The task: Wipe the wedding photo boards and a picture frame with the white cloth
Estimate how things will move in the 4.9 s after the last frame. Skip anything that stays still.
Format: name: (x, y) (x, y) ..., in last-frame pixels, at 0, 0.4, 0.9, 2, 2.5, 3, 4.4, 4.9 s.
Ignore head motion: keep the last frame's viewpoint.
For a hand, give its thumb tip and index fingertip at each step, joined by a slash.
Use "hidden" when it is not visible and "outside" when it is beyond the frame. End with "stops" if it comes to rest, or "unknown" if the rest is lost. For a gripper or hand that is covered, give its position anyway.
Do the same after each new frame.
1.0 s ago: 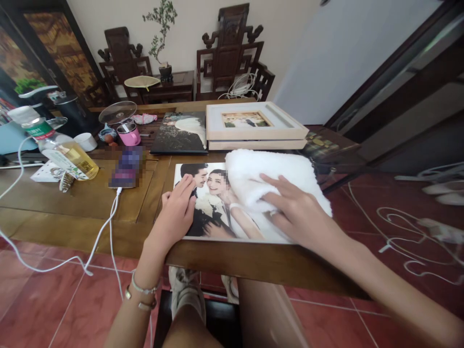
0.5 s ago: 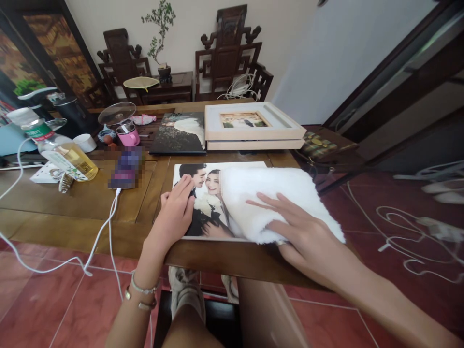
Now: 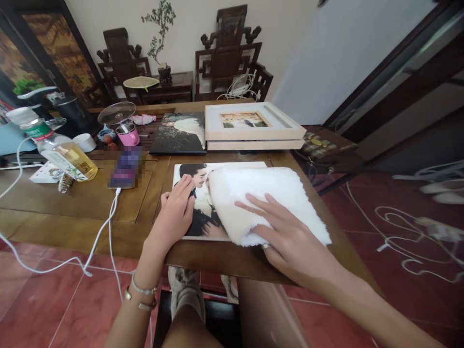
white fluffy cloth: (264, 203) (260, 200) (252, 203) (251, 210) (247, 227) (265, 172) (278, 202) (272, 198)
right hand: (274, 236)/(250, 240) (270, 232)/(245, 235) (266, 236)/(242, 240) (260, 247)/(238, 249) (260, 260)/(246, 274) (269, 193)/(249, 193) (287, 238)/(264, 241) (293, 228)/(274, 237)

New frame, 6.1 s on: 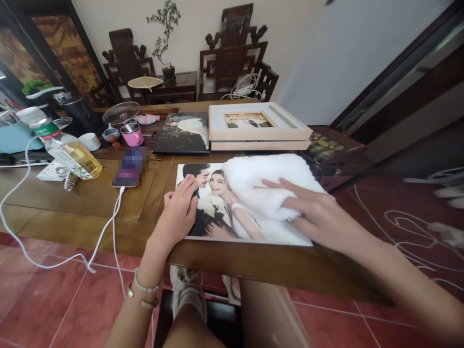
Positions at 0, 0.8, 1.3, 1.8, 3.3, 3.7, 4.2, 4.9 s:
white fluffy cloth: (273, 185) (294, 235) (282, 179) (272, 196) (268, 235) (257, 172) (262, 219) (250, 174)
right hand: (295, 212)/(275, 218) (308, 283)/(293, 297) (285, 208)/(266, 207) (294, 230)/(269, 234) (283, 283)/(269, 297) (264, 196)/(240, 193) (269, 262)/(246, 263) (247, 199)/(228, 193)

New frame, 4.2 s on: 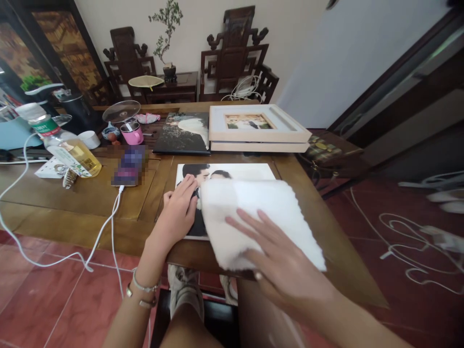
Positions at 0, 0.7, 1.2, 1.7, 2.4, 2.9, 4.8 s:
white fluffy cloth: (257, 222) (247, 178) (262, 203) (253, 196) (257, 166) (260, 229) hidden
right hand: (263, 263)/(241, 264) (244, 202)/(226, 195) (270, 233)/(246, 232) (254, 228)/(234, 226) (262, 184)/(241, 182) (282, 268)/(265, 280) unknown

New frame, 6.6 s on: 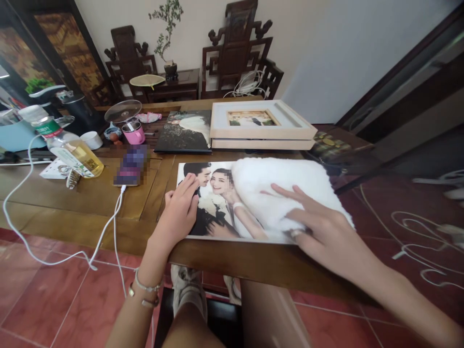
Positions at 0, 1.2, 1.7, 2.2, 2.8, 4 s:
white fluffy cloth: (287, 193) hidden (281, 194) (280, 182) (271, 194) (265, 193)

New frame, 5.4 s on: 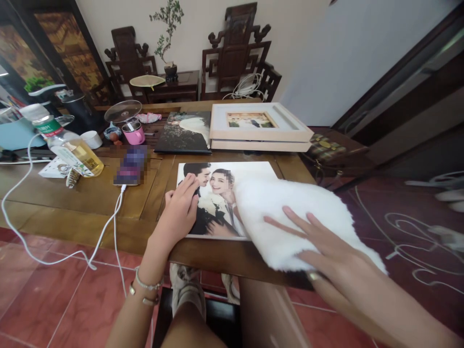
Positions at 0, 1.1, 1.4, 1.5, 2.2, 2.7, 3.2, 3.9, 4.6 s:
white fluffy cloth: (302, 224) (301, 232) (268, 172) (265, 165) (288, 216) (276, 202) (274, 206) (279, 214) (277, 216)
right hand: (313, 266)/(287, 267) (317, 274)/(304, 290) (280, 194)/(260, 196) (276, 186)/(256, 185) (304, 253)/(284, 262) (282, 237)/(261, 241) (286, 242)/(264, 247) (286, 249)/(264, 253) (284, 254)/(265, 259)

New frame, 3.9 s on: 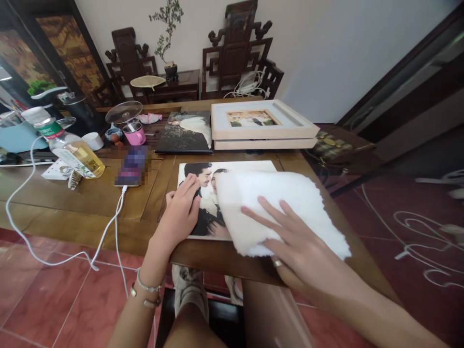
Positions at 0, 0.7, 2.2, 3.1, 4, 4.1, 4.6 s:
white fluffy cloth: (277, 213) (275, 214) (258, 223) (274, 199) (268, 207) (269, 197) (262, 218)
right hand: (284, 248)/(261, 253) (283, 253)/(263, 259) (279, 269)/(254, 273) (270, 235)/(250, 233) (279, 244)/(258, 250) (277, 231)/(257, 235) (275, 262)/(257, 268)

